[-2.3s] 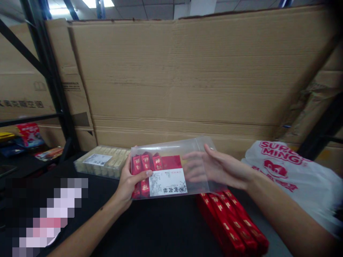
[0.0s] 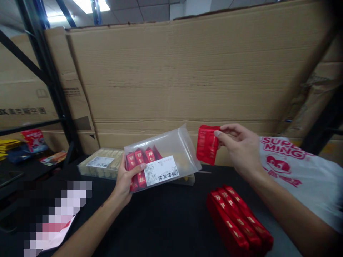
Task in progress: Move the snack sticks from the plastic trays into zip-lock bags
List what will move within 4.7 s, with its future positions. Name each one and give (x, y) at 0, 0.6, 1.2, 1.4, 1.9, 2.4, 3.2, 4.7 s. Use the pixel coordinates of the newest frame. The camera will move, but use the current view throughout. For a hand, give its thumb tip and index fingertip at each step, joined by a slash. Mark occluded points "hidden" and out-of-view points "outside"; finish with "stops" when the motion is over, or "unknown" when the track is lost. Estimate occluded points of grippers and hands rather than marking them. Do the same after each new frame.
clear plastic box of red snack packets: (160, 161) (163, 162) (168, 169) (157, 157) (155, 156) (158, 161) (166, 166) (161, 160)
red snack packet: (152, 161) (154, 163) (156, 168) (148, 159) (146, 159) (149, 161) (155, 166) (151, 162)
red snack packet: (208, 144) (198, 152) (166, 166) (157, 157) (154, 156) (158, 159) (164, 164) (160, 160)
red snack packet: (227, 221) (227, 221) (227, 221) (227, 221) (229, 226) (209, 205) (174, 169) hidden
red snack packet: hidden hidden hidden (240, 222) (240, 222) (240, 222) (240, 222) (210, 140)
right hand: (214, 133)/(219, 132) (206, 139)/(210, 139) (206, 137)/(181, 151) (203, 145)/(206, 148) (213, 208)/(210, 198) (201, 180)/(204, 174) (205, 136)/(182, 155) (216, 134)/(226, 134)

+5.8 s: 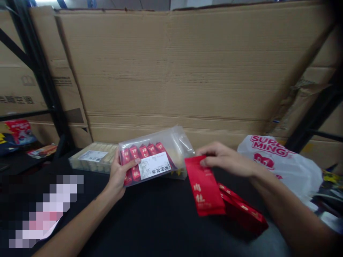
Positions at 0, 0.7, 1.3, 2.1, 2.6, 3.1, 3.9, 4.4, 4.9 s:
clear plastic box of red snack packets: (154, 158) (159, 161) (159, 160) (161, 162) (164, 166) stops
red snack packet: (145, 158) (149, 162) (149, 161) (151, 162) (154, 165) stops
red snack packet: (154, 156) (159, 160) (158, 159) (160, 161) (163, 164) stops
red snack packet: (163, 155) (169, 160) (167, 158) (170, 160) (173, 164) stops
red snack packet: (204, 186) (204, 139) (194, 146) (197, 151) (202, 147) (198, 150) (190, 152) (191, 155) (186, 160)
left hand: (142, 160)/(131, 149) (144, 163)/(133, 148) (143, 163)/(133, 148) (146, 164)/(135, 150) (148, 166)/(138, 149) (149, 166)/(137, 149) (150, 167)/(137, 151) (150, 167)/(136, 150) (149, 166)/(134, 149)
right hand: (199, 164)/(204, 169) (212, 134)/(210, 137) (199, 139)/(202, 142) (202, 138)/(203, 146) (207, 135)/(210, 143) (199, 137)/(202, 144) (191, 145)/(197, 149) (190, 145)/(194, 150) (191, 148)/(189, 152)

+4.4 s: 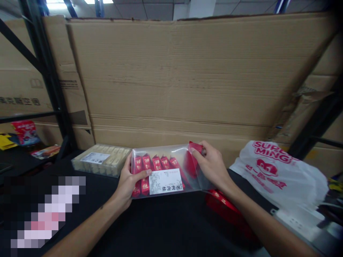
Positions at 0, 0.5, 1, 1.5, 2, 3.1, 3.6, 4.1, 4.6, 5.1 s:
clear plastic box of red snack packets: (168, 171) (166, 170) (161, 163) (163, 167) (163, 166) (156, 152) (169, 167) (169, 171) (169, 172) (170, 174)
red snack packet: (158, 170) (157, 169) (153, 164) (154, 167) (155, 166) hidden (157, 167) (159, 170) stops
red snack packet: (167, 169) (166, 169) (162, 162) (164, 164) (164, 164) hidden (166, 166) (169, 169) stops
red snack packet: (177, 170) (176, 168) (172, 160) (175, 162) (175, 162) hidden (178, 164) (179, 167) stops
red snack packet: (193, 159) (188, 164) (187, 157) (187, 164) (187, 164) (168, 146) (187, 171) hidden hidden hidden
red snack packet: (226, 212) (226, 212) (226, 212) (226, 212) (226, 212) (232, 218) (235, 156) (190, 170) (190, 170) (190, 173)
red snack packet: (240, 207) (240, 207) (240, 207) (240, 207) (240, 207) (240, 207) (240, 207) (240, 207) (233, 209) (228, 199)
left hand: (153, 170)/(138, 152) (152, 169)/(137, 152) (148, 165)/(138, 153) (150, 167)/(138, 152) (150, 169)/(137, 150) (138, 160)/(141, 156) (147, 165)/(140, 153) (151, 167)/(141, 152) (151, 168)/(143, 154) (152, 170)/(143, 154)
right hand: (192, 148)/(196, 154) (194, 152)/(192, 156) (193, 145)/(185, 150) (185, 150)/(181, 157) (185, 150)/(184, 160) (206, 196)/(207, 191) (250, 150)/(258, 150) (229, 156)/(208, 164) (214, 189)/(221, 194) (211, 176)/(208, 182)

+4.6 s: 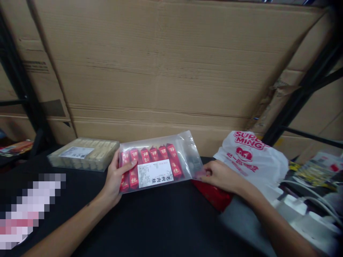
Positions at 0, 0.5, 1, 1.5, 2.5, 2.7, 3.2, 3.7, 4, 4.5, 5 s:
clear plastic box of red snack packets: (156, 163) (157, 165) (160, 168) (159, 169) (159, 168) (157, 168) (160, 170) (200, 187) (202, 185) (186, 176) (183, 176)
red snack packet: (146, 163) (147, 164) (150, 167) (148, 168) (148, 165) (147, 165) (150, 169) hidden hidden hidden hidden
red snack packet: (166, 159) (166, 161) (169, 166) (166, 166) (166, 163) (165, 163) (169, 165) hidden hidden hidden hidden
red snack packet: (174, 160) (175, 163) (177, 169) (175, 168) (176, 166) (174, 165) (178, 165) hidden hidden hidden hidden
red snack packet: (213, 193) (209, 185) (211, 159) (183, 174) (197, 164) (183, 165) (187, 163) hidden hidden hidden hidden
left hand: (138, 161)/(129, 148) (138, 163)/(130, 147) (140, 164)/(131, 148) (141, 165)/(131, 148) (140, 163)/(131, 149) (140, 164)/(128, 147) (139, 165)/(127, 148) (177, 223)/(168, 193) (180, 178)/(171, 142) (174, 144)/(170, 134) (172, 142)/(177, 141)
right hand: (198, 177)/(204, 181) (196, 165)/(193, 171) (218, 147)/(217, 154) (212, 153)/(186, 162) (199, 161)/(198, 155) (198, 165)/(183, 161) (193, 174)/(186, 157) unknown

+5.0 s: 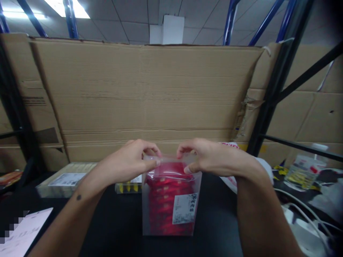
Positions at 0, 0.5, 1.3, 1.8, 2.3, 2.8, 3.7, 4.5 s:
left hand: (158, 164)/(163, 162) (159, 162)/(163, 155) (156, 164)/(167, 156) (154, 164)/(168, 161) (156, 166)/(164, 162) (154, 167)/(163, 168) (158, 169)/(166, 164) (160, 165)/(163, 166)
right hand: (187, 170)/(180, 161) (188, 169)/(181, 159) (187, 168)/(185, 163) (190, 171)/(188, 169) (193, 173)/(186, 169) (197, 176)/(186, 171) (188, 170)/(184, 166) (190, 168)/(184, 167)

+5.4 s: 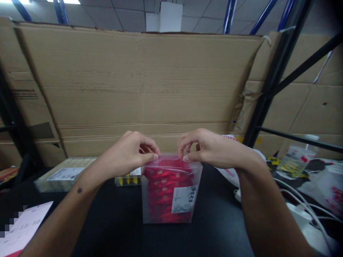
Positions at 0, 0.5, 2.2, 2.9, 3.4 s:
clear plastic box of red snack packets: (170, 188) (170, 189) (188, 172) (193, 170) (193, 170)
clear plastic box of cream snack sticks: (68, 174) (68, 174) (102, 161) (137, 182) (136, 192)
left hand: (155, 157)/(161, 160) (155, 162)/(161, 162) (115, 146)/(114, 143) (146, 212)/(155, 170) (143, 214)/(162, 182)
right hand: (186, 160)/(181, 162) (189, 164)/(180, 158) (169, 163)/(178, 165) (165, 176)/(158, 167) (169, 188)/(164, 180)

